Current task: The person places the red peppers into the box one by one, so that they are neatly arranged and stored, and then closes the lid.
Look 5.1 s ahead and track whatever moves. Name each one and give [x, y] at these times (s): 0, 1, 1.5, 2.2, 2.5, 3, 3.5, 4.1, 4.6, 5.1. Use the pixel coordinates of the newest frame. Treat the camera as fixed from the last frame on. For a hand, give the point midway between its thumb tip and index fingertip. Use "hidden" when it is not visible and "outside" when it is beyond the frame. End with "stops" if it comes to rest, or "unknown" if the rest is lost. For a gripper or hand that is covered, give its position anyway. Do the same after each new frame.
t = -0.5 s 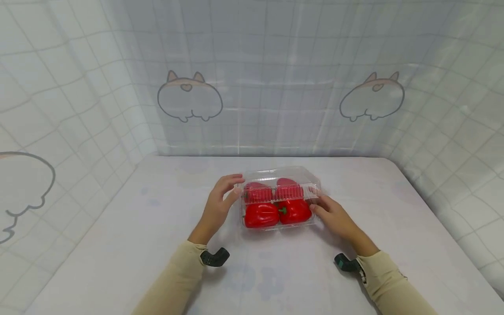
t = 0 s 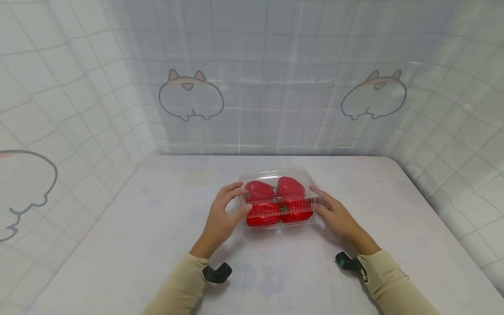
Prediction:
left hand: [242, 199] [241, 209] [240, 211] [240, 212] [239, 211] [236, 210] [236, 210] [235, 210] stops
right hand: [305, 197] [310, 193] [311, 197] [313, 203] [312, 207] stops

